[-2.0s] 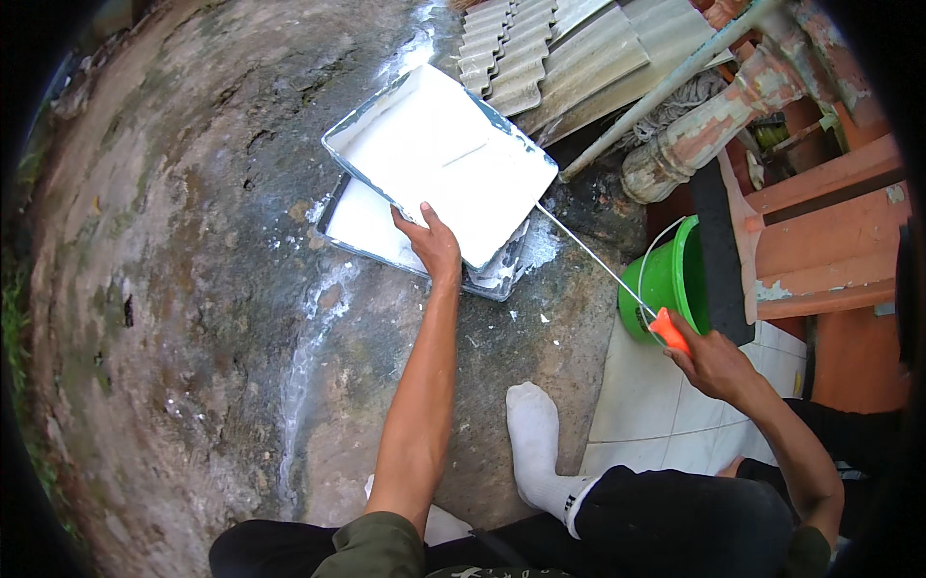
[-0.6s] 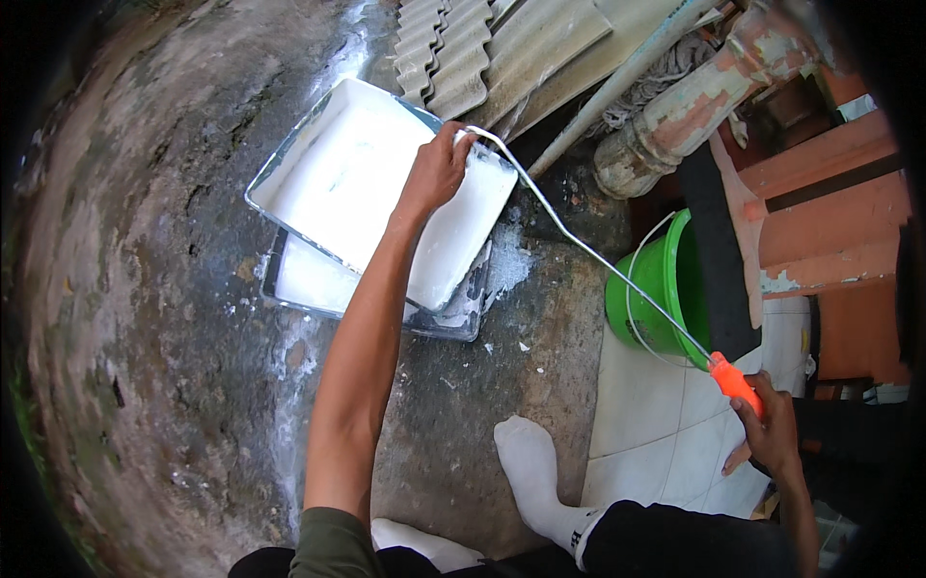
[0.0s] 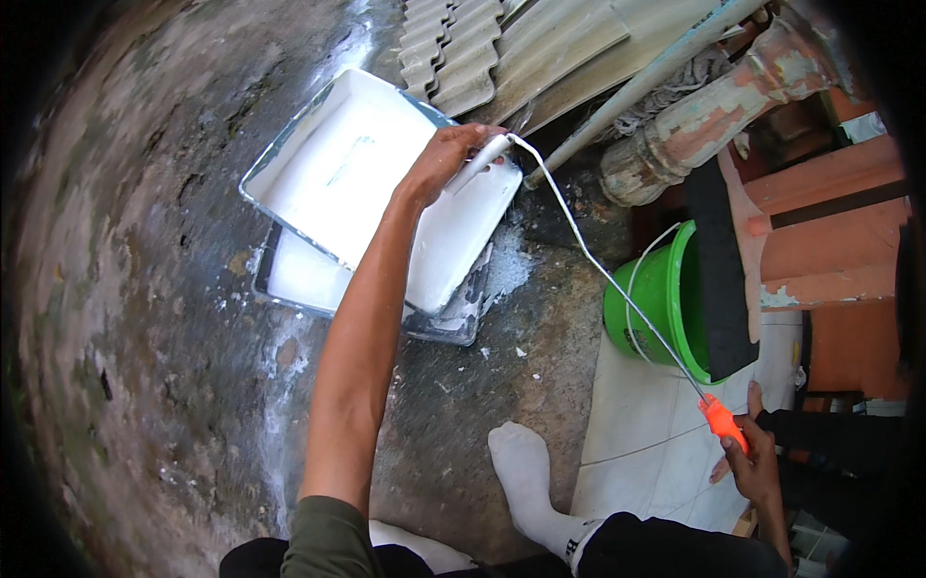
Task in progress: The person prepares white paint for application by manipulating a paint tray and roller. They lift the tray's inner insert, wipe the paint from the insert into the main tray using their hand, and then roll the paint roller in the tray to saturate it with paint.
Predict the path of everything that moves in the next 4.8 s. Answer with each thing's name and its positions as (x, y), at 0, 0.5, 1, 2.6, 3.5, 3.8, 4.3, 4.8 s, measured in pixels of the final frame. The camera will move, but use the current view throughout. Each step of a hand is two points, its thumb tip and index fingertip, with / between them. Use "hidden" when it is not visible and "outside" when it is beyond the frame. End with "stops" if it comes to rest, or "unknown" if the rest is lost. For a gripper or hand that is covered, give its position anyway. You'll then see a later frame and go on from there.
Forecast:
paint roller with long wire shaft and orange handle: (596, 264) (566, 272) (595, 266) (628, 244) (579, 264) (520, 250) (577, 265) (551, 267)
left hand: (482, 123)/(502, 135) (370, 129)/(405, 119) (496, 148)/(483, 143) (519, 119)/(515, 127) (497, 94)/(511, 107) (441, 51)/(446, 66) (511, 106)/(511, 99) (493, 83)/(500, 119)
right hand: (725, 440)/(727, 432) (709, 431)/(709, 429) (714, 432)/(713, 429) (722, 431)/(725, 411) (635, 453)/(634, 446) (599, 390)/(577, 398) (596, 313)/(569, 331) (586, 317)/(554, 344)

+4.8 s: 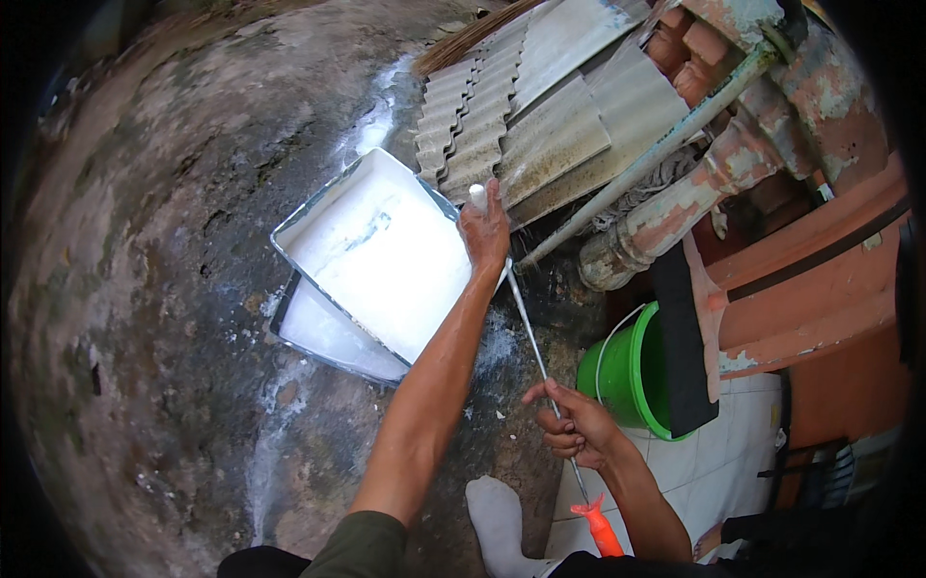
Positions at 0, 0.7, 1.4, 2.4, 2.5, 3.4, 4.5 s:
paint roller with long wire shaft and orange handle: (531, 340) (544, 342) (542, 345) (539, 343) (544, 344) (542, 341) (554, 341)
left hand: (496, 181)/(498, 211) (516, 208)/(503, 206) (513, 205)/(496, 226) (504, 210)/(482, 235) (505, 213)/(494, 231) (505, 215)/(480, 230) (507, 216)/(497, 215)
right hand: (557, 381)/(530, 403) (569, 381)/(542, 392) (571, 389)/(550, 395) (569, 386)/(548, 391) (572, 387)/(551, 392) (568, 387)/(550, 393) (580, 387)/(564, 390)

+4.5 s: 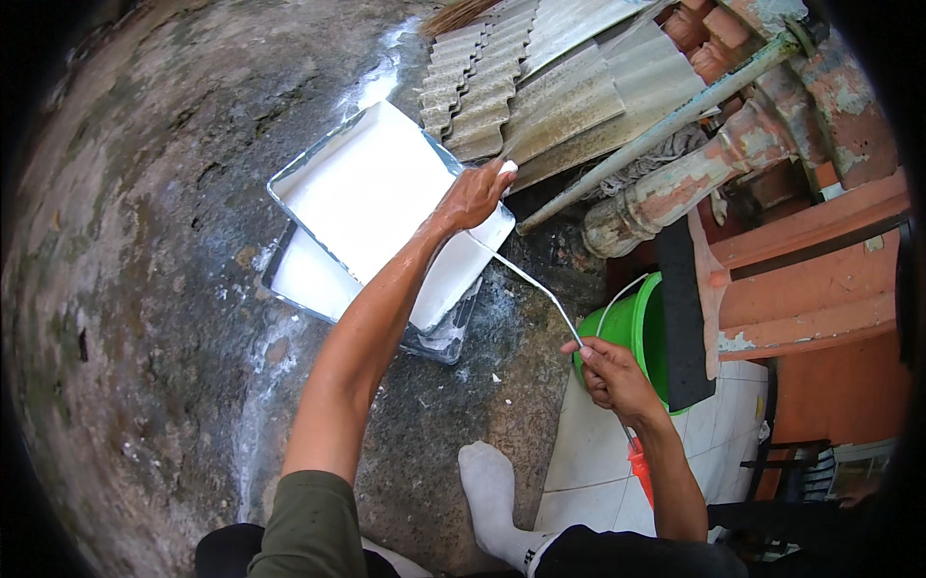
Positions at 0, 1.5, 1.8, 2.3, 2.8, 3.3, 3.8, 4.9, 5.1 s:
left hand: (514, 174)/(503, 174) (515, 197)/(498, 187) (520, 177)/(492, 195) (521, 178)/(507, 176) (516, 172)/(499, 183) (513, 155)/(495, 175) (521, 172)/(503, 184) (486, 251)/(479, 208) (473, 231)/(445, 191)
right hand: (583, 351)/(565, 353) (588, 351)/(568, 356) (582, 348)/(563, 352) (591, 344)/(572, 350) (581, 339)/(566, 344) (576, 341)/(562, 344) (579, 343)/(562, 345) (594, 347)/(581, 340) (591, 348)/(580, 338)

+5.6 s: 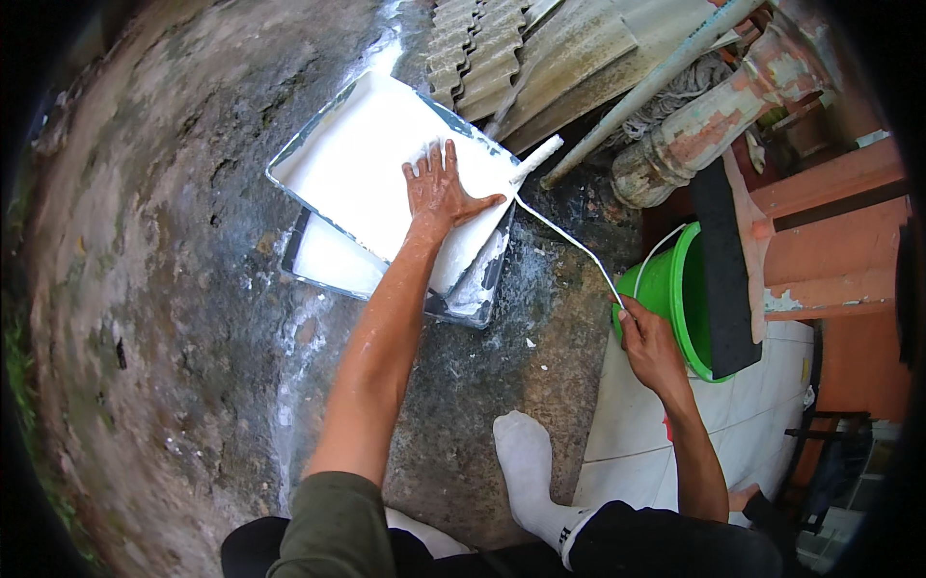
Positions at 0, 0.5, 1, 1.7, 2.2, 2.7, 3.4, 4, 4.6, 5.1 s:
paint roller with long wire shaft and orange handle: (599, 264) (586, 262) (584, 250) (592, 233) (590, 231) (585, 224) (585, 225) (577, 242) (589, 229) (607, 187)
left hand: (500, 197)/(447, 143) (499, 199)/(455, 142) (497, 147)/(493, 161) (505, 127)/(504, 148) (519, 125)/(488, 144) (505, 104)/(484, 107) (505, 117)/(503, 101) (519, 121)/(506, 135) (502, 136)/(497, 129) (490, 71)/(481, 87)
right hand: (625, 313)/(616, 301) (621, 310)/(616, 291) (615, 301)/(597, 290) (622, 285)/(603, 273) (625, 286)/(607, 272) (616, 282)/(597, 267) (612, 285)/(595, 274) (607, 289)/(589, 280) (620, 277)/(601, 272) (616, 227)/(602, 221)

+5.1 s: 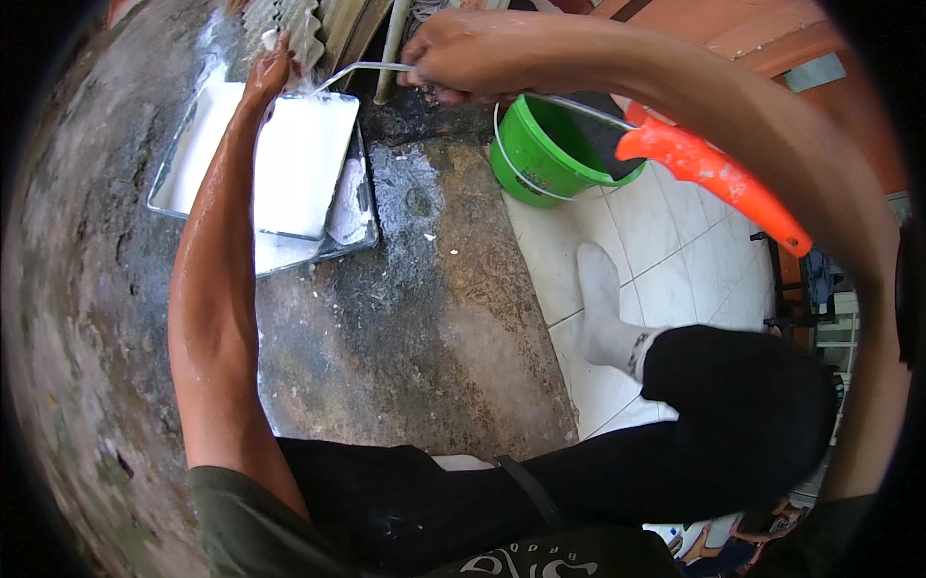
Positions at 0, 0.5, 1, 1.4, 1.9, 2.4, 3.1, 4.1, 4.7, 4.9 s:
paint roller with long wire shaft and orange handle: (422, 71) (423, 148) (435, 169) (444, 161) (435, 133) (446, 114) (447, 154) (358, 141) (391, 184) (372, 163)
left hand: (293, 38)/(295, 56) (334, 60)/(319, 81) (309, 65)/(297, 80) (325, 75)/(315, 71) (296, 66)/(304, 108) (305, 73)/(315, 92) (297, 188)/(284, 158) (231, 175)/(224, 183) (250, 123)/(233, 131) (247, 131)/(238, 129)
right hand: (410, 80)/(407, 87) (454, 164)/(433, 165) (552, 253)/(519, 216) (585, 238)/(555, 242) (605, 200)/(597, 208) (619, 177)/(604, 184) (641, 221)/(599, 162) (510, 173)/(466, 128) (575, 251)/(546, 205) (543, 217)/(502, 164)

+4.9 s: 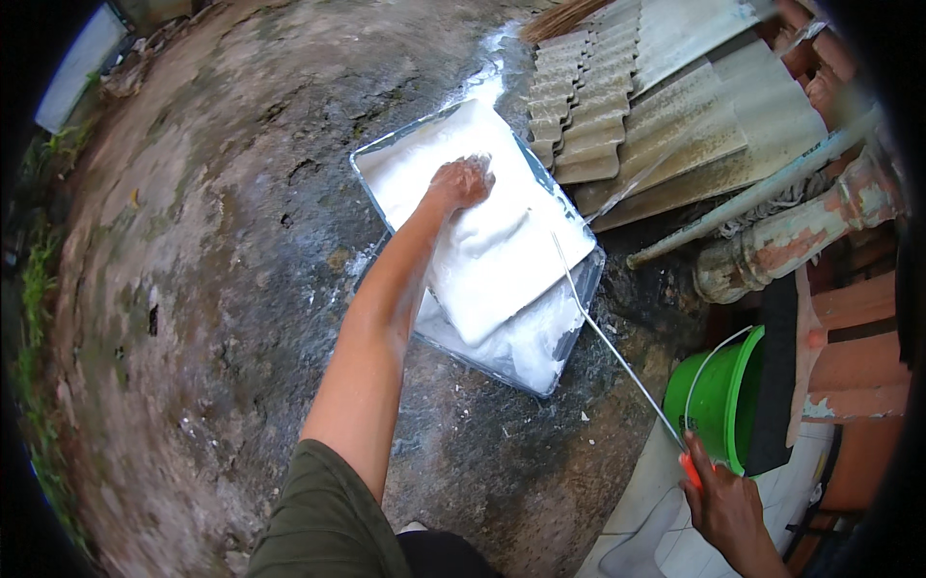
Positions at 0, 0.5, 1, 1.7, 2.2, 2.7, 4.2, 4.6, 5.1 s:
paint roller with long wire shaft and orange handle: (600, 334) (603, 284) (618, 301) (683, 322) (673, 336) (680, 322) (708, 289) (720, 320) (743, 319)
blue paint tray coated in white paint: (475, 217) (475, 213) (477, 216) (475, 196) stops
left hand: (492, 176)/(483, 163) (480, 190)/(469, 162) (522, 157)/(488, 143) (602, 176)/(609, 194) (631, 200)/(595, 222) (623, 208)/(602, 212) (617, 203)/(595, 165) (648, 169)/(629, 160) (678, 155)/(649, 172)
right hand: (685, 484)/(695, 427) (691, 447)/(708, 417) (693, 468)/(701, 470) (717, 505)/(722, 509) (717, 506)/(727, 508) (730, 500)/(742, 493) (743, 490)/(753, 491) (747, 516)/(753, 516) (773, 509)/(787, 500)

